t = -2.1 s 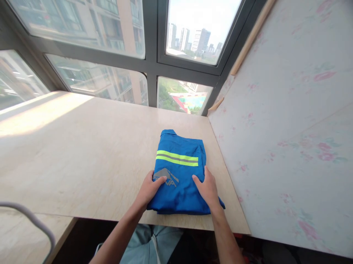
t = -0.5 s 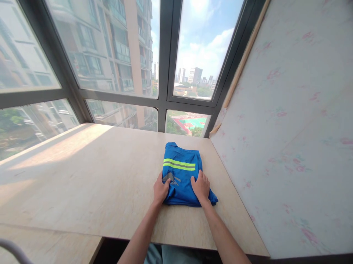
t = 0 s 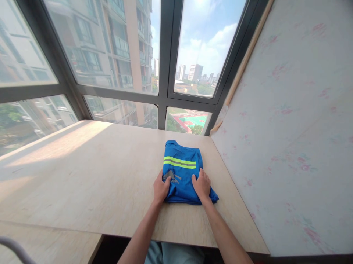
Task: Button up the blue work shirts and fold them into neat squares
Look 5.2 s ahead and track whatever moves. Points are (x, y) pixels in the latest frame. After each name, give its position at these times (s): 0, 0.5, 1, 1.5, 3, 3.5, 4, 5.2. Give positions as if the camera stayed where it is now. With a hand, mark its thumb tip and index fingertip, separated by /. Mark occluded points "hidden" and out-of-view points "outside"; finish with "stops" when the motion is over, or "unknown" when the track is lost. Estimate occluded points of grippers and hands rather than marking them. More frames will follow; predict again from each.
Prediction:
bright blue work shirt: (183, 171) (182, 171) (183, 172) (183, 172) (189, 169) (189, 170) (183, 171) (191, 125)
faded blue work shirt: (214, 197) (214, 196) (215, 197) (216, 197) (227, 191) stops
left hand: (168, 176)/(165, 168) (168, 176)/(165, 169) (168, 175)/(165, 169) (168, 175)/(165, 169) (176, 181)/(174, 177) (209, 181)/(198, 163) (145, 177)/(144, 171) (149, 102)/(143, 101)
right hand: (195, 175)/(201, 169) (195, 175)/(201, 169) (196, 175)/(201, 168) (201, 176)/(199, 170) (200, 182)/(198, 171) (209, 188)/(210, 178) (210, 186)/(211, 177) (251, 107)/(248, 110)

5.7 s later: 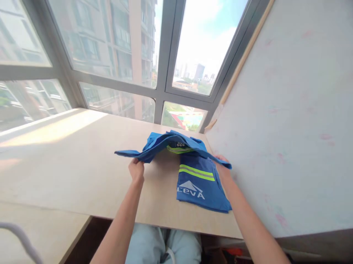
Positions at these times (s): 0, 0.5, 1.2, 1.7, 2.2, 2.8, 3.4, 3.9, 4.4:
bright blue work shirt: (174, 143) (175, 165) (176, 164) (176, 164) (176, 163) (175, 165) stops
left hand: (143, 161)/(144, 158) (135, 186)/(136, 185) (158, 185)/(157, 179) (174, 187)/(167, 179) (168, 179)/(170, 178) (165, 183)/(169, 184) (166, 185)/(165, 184) (163, 187)/(163, 183) (164, 187)/(166, 185)
right hand: (213, 158)/(212, 157) (212, 175)/(208, 173) (166, 182)/(163, 184) (175, 180)/(173, 185) (177, 176)/(174, 179) (175, 181)/(172, 186) (174, 183)/(171, 188) (163, 187)/(163, 179) (165, 191)/(165, 180)

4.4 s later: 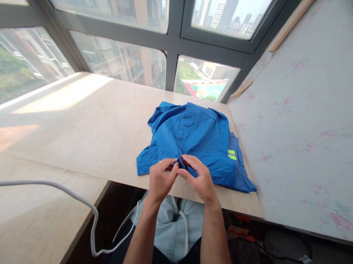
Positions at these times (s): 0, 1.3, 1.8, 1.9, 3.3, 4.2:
bright blue work shirt: (189, 141) (189, 141) (189, 141) (189, 142) (183, 147) (185, 148)
left hand: (177, 164)/(180, 162) (183, 167)/(184, 164) (181, 164)/(183, 162) (180, 163)/(182, 162) (180, 161)/(185, 159) (186, 164)/(190, 161)
right hand: (179, 169)/(180, 157) (191, 164)/(188, 168) (192, 167)/(188, 171) (192, 169)/(188, 172) (227, 158)/(223, 160) (196, 166)/(191, 163)

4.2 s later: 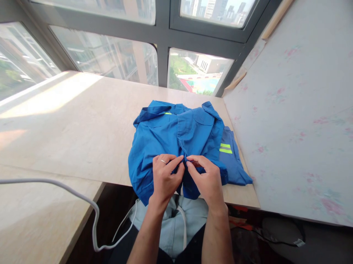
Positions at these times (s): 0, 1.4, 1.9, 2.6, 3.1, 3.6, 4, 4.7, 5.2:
left hand: (180, 161)/(184, 158) (183, 160)/(186, 154) (175, 152)/(181, 153) (184, 159)/(186, 155) (181, 159)/(183, 158) (177, 160)/(181, 159) (174, 160)/(163, 168) (176, 162)/(179, 157) (178, 157)/(180, 150)
right hand: (190, 162)/(185, 159) (190, 158)/(186, 161) (187, 157)/(183, 157) (188, 156)/(187, 159) (187, 157)/(186, 160) (184, 159)/(185, 164) (194, 154)/(193, 157) (205, 155)/(205, 158) (189, 163)/(178, 155)

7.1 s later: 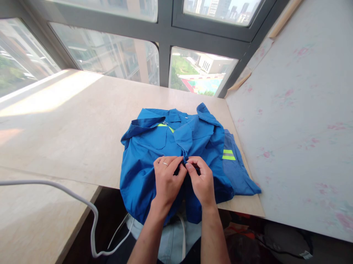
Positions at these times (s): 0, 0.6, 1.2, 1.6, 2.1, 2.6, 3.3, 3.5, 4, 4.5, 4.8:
bright blue work shirt: (176, 155) (176, 157) (176, 158) (175, 158) (175, 158) (174, 159) (174, 160) (173, 160) (173, 161) (176, 166) (176, 167)
left hand: (181, 163)/(185, 159) (179, 164)/(186, 160) (177, 163)/(184, 160) (184, 167)/(186, 160) (175, 165)/(183, 163) (172, 163)/(176, 162) (178, 169)/(179, 159) (179, 171)/(179, 159) (175, 174)/(180, 161) (180, 159)/(178, 147) (174, 156)/(180, 151)
right hand: (189, 163)/(186, 164) (187, 163)/(184, 160) (187, 164)/(182, 161) (188, 165)/(184, 162) (191, 162)/(189, 159) (198, 161)/(197, 158) (183, 163)/(174, 156) (185, 156)/(178, 150) (184, 155)/(180, 151) (188, 157)/(183, 158) (191, 154)/(187, 155)

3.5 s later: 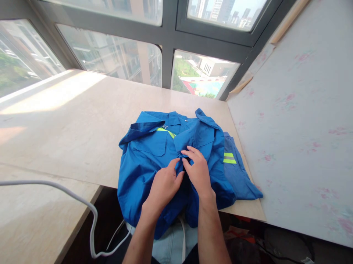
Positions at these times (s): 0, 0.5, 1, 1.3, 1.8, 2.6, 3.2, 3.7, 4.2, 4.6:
bright blue work shirt: (175, 161) (174, 162) (177, 167) (178, 168) (177, 169) (176, 171) stops
left hand: (181, 172)/(181, 160) (176, 175)/(182, 163) (181, 160)/(180, 148) (176, 157)/(181, 152) (178, 160)/(179, 157) (181, 163)/(186, 158) (185, 162)/(187, 159) (183, 162)/(187, 160) stops
right hand: (186, 158)/(180, 151) (186, 156)/(181, 153) (189, 159)/(184, 159) (193, 155)/(189, 157) (189, 160)/(184, 156) (192, 158)/(187, 157) (194, 159)/(189, 159) (192, 160)/(189, 162) (191, 163)/(187, 162) (193, 164)/(187, 161)

